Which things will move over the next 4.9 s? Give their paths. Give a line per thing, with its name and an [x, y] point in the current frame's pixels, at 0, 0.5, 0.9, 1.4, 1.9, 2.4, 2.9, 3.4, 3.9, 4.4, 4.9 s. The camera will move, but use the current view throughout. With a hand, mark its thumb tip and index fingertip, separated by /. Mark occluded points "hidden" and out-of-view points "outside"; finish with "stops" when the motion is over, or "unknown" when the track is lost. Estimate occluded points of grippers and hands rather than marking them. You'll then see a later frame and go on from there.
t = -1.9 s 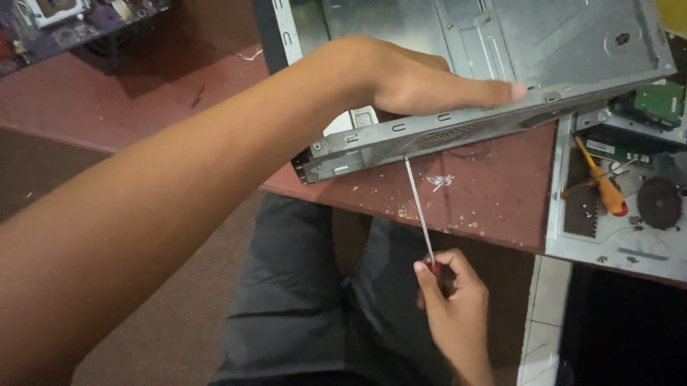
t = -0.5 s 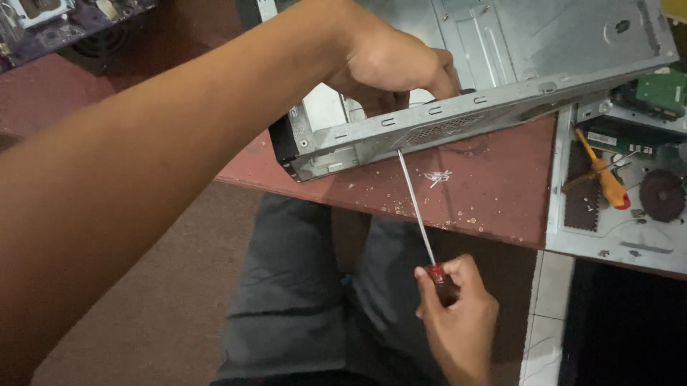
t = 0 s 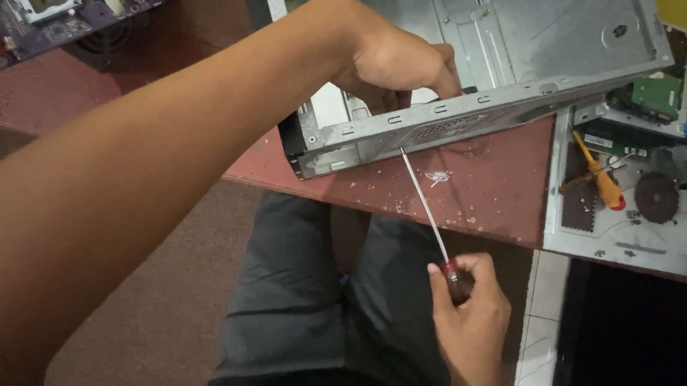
red-handled long screwdriver: [436, 231] [435, 230] [432, 232] [444, 231] [434, 233] [434, 235] [408, 245] [433, 239] [438, 237] stops
small black case fan: [468, 90] [467, 89] [468, 90] [442, 96] [439, 102] [448, 97] [460, 96] [474, 94] stops
left hand: [450, 101]/[448, 96] [453, 97]/[449, 94] [457, 98]/[449, 94] [465, 89]/[449, 75] [486, 91]/[454, 101] [512, 93]/[474, 79] [494, 84]/[461, 86] [479, 78]/[424, 91] [483, 74]/[427, 102] [484, 73]/[437, 109] [491, 75]/[453, 94]
right hand: [434, 269]/[453, 272] [433, 265]/[443, 269] [430, 271]/[449, 269] [445, 269]/[462, 270] [435, 267]/[450, 272] [433, 267]/[443, 272] [416, 286]/[400, 287] [449, 281]/[432, 275] [442, 276]/[449, 269] [454, 277]/[452, 262] [455, 275]/[452, 263]

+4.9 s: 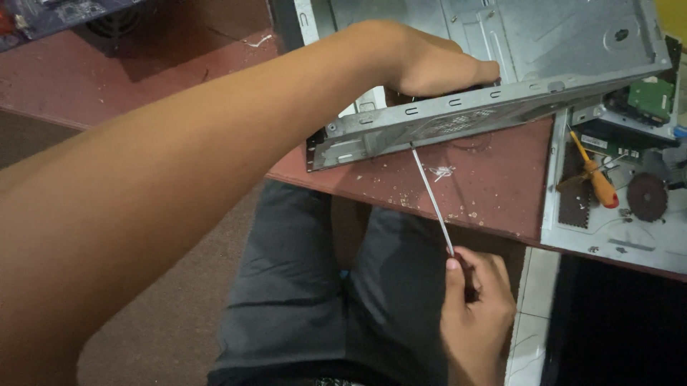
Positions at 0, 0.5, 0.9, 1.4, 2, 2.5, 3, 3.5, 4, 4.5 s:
red-handled long screwdriver: [443, 227] [420, 230] [427, 223] [430, 225] [423, 228] [425, 225] [425, 229] [464, 172] [474, 162] [542, 120]
open computer case: [472, 34] [472, 34] [472, 34] [472, 34] [472, 34] [472, 34] [472, 34] [472, 34] [472, 34] outside
small black case fan: [483, 86] [450, 84] [431, 82] [412, 81] [403, 36] outside stops
left hand: [499, 64]/[458, 86] [495, 72]/[456, 76] [498, 68]/[431, 95] [452, 59]/[412, 57] [444, 6]/outside [449, 96]/[411, 77] [437, 92]/[427, 72] [408, 86]/[415, 78] [426, 74]/[438, 99] [343, 69]/[336, 111]
right hand: [455, 262]/[452, 251] [430, 272]/[415, 263] [423, 258]/[423, 251] [426, 261]/[436, 252] [423, 259]/[432, 256] [425, 259]/[432, 252] [428, 265]/[435, 259] [405, 172]/[408, 168] [403, 160]/[407, 170] [553, 118]/[567, 118]

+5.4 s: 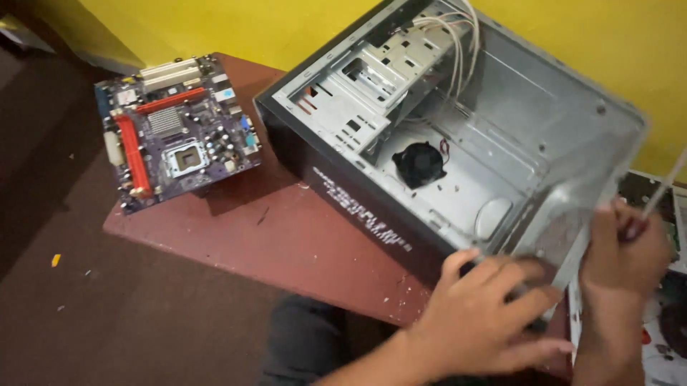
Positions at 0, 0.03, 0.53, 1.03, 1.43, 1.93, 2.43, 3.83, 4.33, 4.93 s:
red-handled long screwdriver: [653, 202] [652, 189] [519, 310] outside [526, 325] [534, 301] [531, 300] [525, 302] stops
open computer case: [451, 161] [449, 158] [461, 115] [471, 131] stops
purple motherboard: [177, 131] [177, 131] [177, 131] [177, 131] [177, 131] [177, 131] [180, 130] [363, 44] [375, 56] [362, 99]
grey power supply unit: [223, 192] [223, 192] [223, 192] [223, 192] [223, 192] [223, 192] [223, 192] [223, 192] [223, 192] [195, 137]
left hand: [566, 342]/[549, 294] [560, 343]/[560, 288] [484, 189]/[497, 143] [457, 211]/[445, 172] [171, 228]/[176, 219] [103, 198]/[145, 182] [187, 182]/[153, 204] [342, 84]/[315, 68] [324, 88]/[312, 100] [229, 160]/[189, 98]
right hand: [608, 207]/[614, 230] [610, 197]/[618, 217] [656, 235]/[658, 219] outside [528, 357]/[527, 345] [532, 324]/[533, 302] [527, 327]/[528, 311] [521, 327]/[518, 313] [521, 330]/[519, 314] [525, 332]/[525, 318]

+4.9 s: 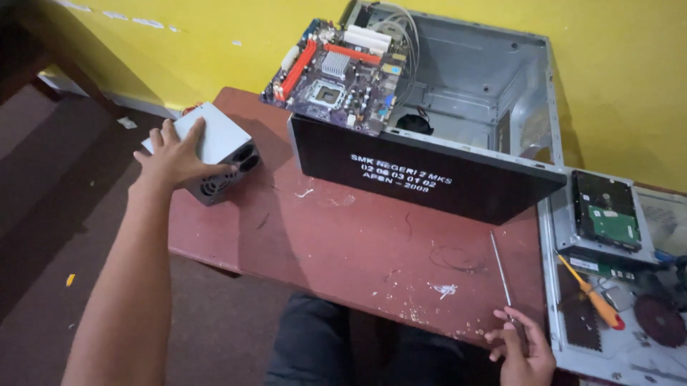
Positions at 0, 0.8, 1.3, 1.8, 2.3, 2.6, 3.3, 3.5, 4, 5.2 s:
red-handled long screwdriver: [508, 297] [508, 297] [541, 318] [574, 334] [527, 285] [521, 278] [492, 282] [474, 286] [495, 275] [459, 294]
grey power supply unit: [206, 150] [246, 213] [338, 254] [418, 252] stops
left hand: [234, 168]/[203, 119] [211, 200]/[202, 188] [317, 306]/[296, 246] [395, 301]/[383, 235] [456, 308]/[464, 303] [454, 306]/[458, 303] [450, 308]/[458, 305] [449, 310]/[455, 306] [457, 310]/[453, 310] [455, 313]/[438, 309]
right hand: [507, 323]/[507, 311] [508, 322]/[512, 307] [562, 360]/[554, 341] outside/[612, 340] [543, 267]/[528, 278] [533, 257]/[520, 269] [552, 262]/[528, 284] [538, 246]/[540, 297] [496, 254]/[517, 255] [484, 243]/[511, 291]

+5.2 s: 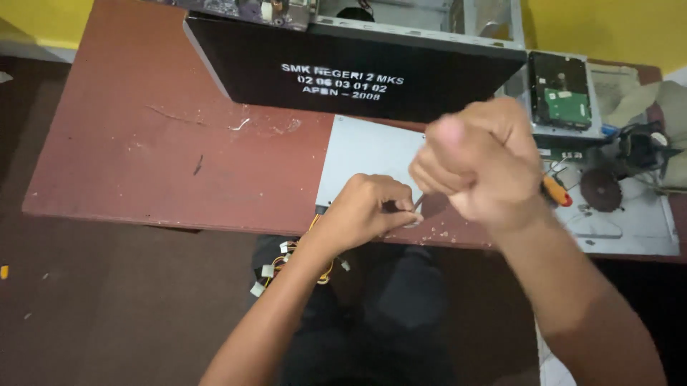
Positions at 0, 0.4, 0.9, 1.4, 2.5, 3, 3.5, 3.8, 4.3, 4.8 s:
red-handled long screwdriver: [423, 195] [440, 187] [455, 180] [449, 182] [463, 181] [445, 182] [575, 241] [638, 250] [574, 294] [537, 129]
left hand: [421, 219]/[404, 219] [416, 218]/[422, 219] [419, 219]/[417, 219] [420, 216]/[425, 215] [428, 214]/[409, 215] [399, 219]/[401, 219] [407, 220]/[395, 217] [431, 195]/[439, 187] [465, 164]/[471, 171] [349, 134]/[343, 112]
right hand: [447, 127]/[479, 181] [458, 174]/[497, 213] [446, 195]/[492, 171] [486, 206]/[438, 190] [453, 192]/[439, 131] [437, 208]/[463, 161] [618, 249]/[577, 238] [655, 283]/[599, 268] [634, 301]/[576, 294] [603, 134]/[591, 120]

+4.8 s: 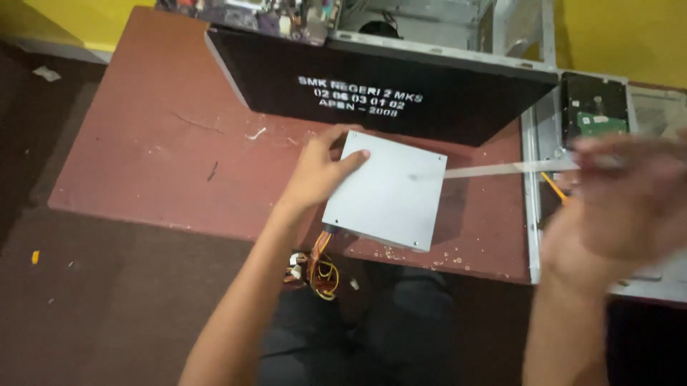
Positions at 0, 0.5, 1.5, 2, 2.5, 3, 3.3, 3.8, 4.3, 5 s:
red-handled long screwdriver: [569, 164] [476, 112] [590, 312] [581, 314] [577, 318] [585, 317] [588, 321] [582, 321] [583, 324] [588, 331]
left hand: [364, 153]/[360, 129] [345, 137]/[353, 130] [342, 125]/[342, 126] [341, 132]/[345, 133] [331, 120]/[339, 136] [329, 126]/[328, 135] [340, 129]/[335, 139] [335, 132]/[344, 121] [332, 133]/[344, 122] [388, 136]/[373, 134]
right hand: [648, 177]/[634, 160] [517, 105]/[540, 88] [664, 320]/[598, 308] [655, 326]/[596, 312] [653, 333]/[595, 318] [654, 342]/[661, 324] [651, 346]/[661, 329] [644, 343]/[650, 325] [650, 346]/[655, 333] [655, 354]/[655, 336]

